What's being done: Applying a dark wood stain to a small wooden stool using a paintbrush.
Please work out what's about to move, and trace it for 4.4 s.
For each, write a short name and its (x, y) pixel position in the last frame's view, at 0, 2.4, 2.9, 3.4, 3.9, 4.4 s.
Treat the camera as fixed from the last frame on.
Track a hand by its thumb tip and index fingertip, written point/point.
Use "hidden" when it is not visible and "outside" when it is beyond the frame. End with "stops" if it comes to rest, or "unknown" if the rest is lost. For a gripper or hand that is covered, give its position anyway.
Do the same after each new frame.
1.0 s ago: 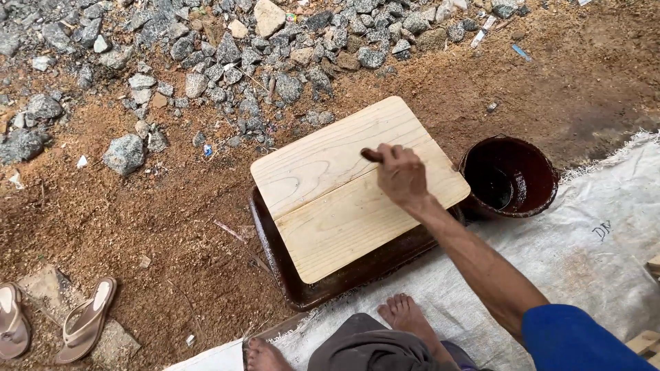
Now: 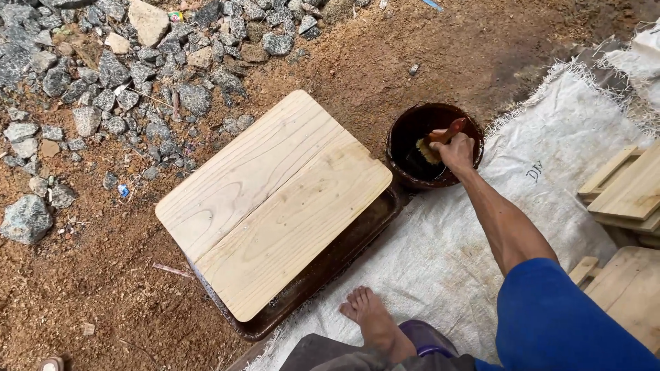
paintbrush with reddish-brown handle: (440, 139) (369, 178) (334, 217) (342, 210) (336, 234) (286, 296)
right hand: (430, 143)/(432, 132) (365, 182)/(358, 173) (339, 213)/(328, 207) (338, 210)/(332, 203) (330, 247)/(315, 243) (301, 293)/(267, 302)

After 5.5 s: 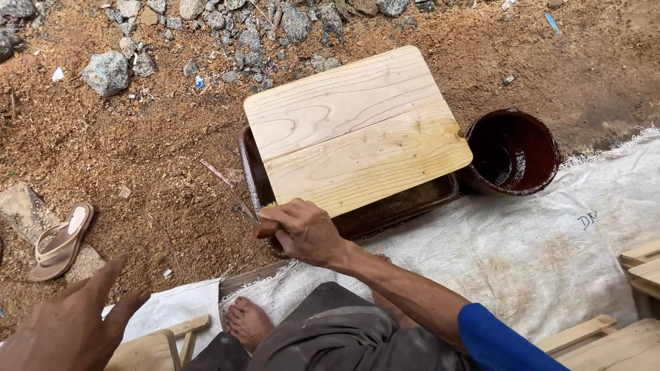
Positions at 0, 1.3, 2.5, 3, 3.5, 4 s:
paintbrush with reddish-brown handle: (271, 222) (315, 166) (338, 133) (318, 140) (439, 76) (256, 125)
left hand: (149, 296)/(123, 250) (156, 299)/(134, 264) (167, 297)/(144, 257) (173, 300)/(150, 253) (167, 304)/(144, 257) (175, 297)/(149, 258)
right hand: (278, 224)/(269, 215) (306, 178)/(304, 167) (329, 142)/(327, 133) (322, 135)/(323, 130) (417, 87)/(423, 82) (258, 126)/(260, 120)

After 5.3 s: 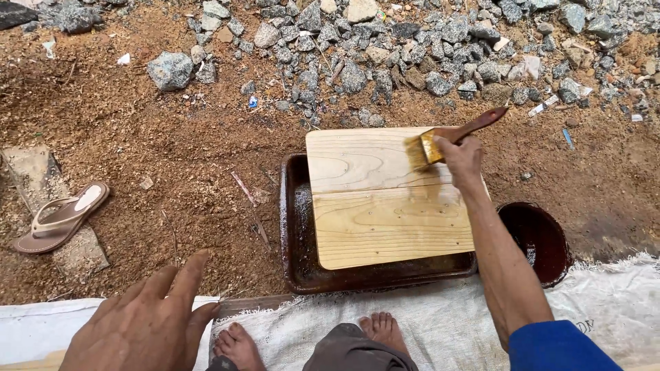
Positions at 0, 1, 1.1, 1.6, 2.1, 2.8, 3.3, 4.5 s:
paintbrush with reddish-brown handle: (454, 135) (511, 116) (509, 111) (292, 120) (501, 114) (460, 128) (307, 159) (491, 183)
left hand: (222, 311)/(202, 252) (222, 313)/(197, 258) (224, 313)/(199, 257) (232, 300)/(212, 246) (219, 309)/(201, 254) (216, 307)/(199, 252) (225, 304)/(212, 257) (205, 324)/(192, 266)
right hand: (433, 138)/(438, 131) (496, 122)/(501, 114) (496, 117)/(500, 115) (296, 127)/(293, 123) (489, 119)/(495, 115) (442, 132)/(446, 132) (308, 156)/(306, 141) (469, 186)/(473, 182)

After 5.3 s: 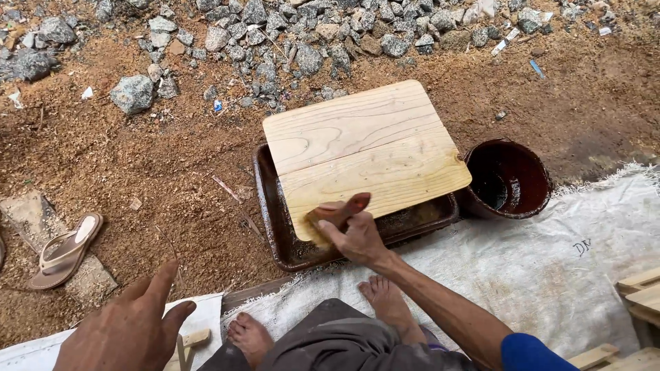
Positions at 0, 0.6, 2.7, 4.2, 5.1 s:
paintbrush with reddish-brown handle: (335, 217) (339, 229) (346, 149) (242, 136) (258, 90)
left hand: (192, 306)/(174, 257) (199, 306)/(181, 263) (185, 318)/(172, 263) (214, 286)/(198, 240) unknown
right hand: (326, 222)/(324, 206) (335, 225)/(338, 215) (335, 156)/(335, 150) (245, 136)/(242, 123) (257, 101)/(254, 97)

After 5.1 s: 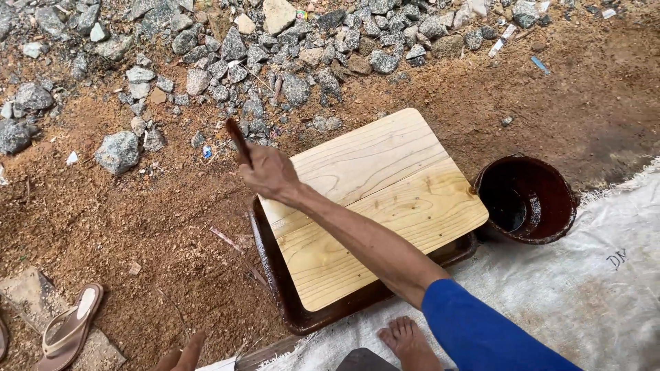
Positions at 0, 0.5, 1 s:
paintbrush with reddish-brown handle: (245, 151) (558, 97) (528, 190)
right hand: (246, 165)/(242, 159) (545, 101)/(550, 87) (519, 191)/(519, 181)

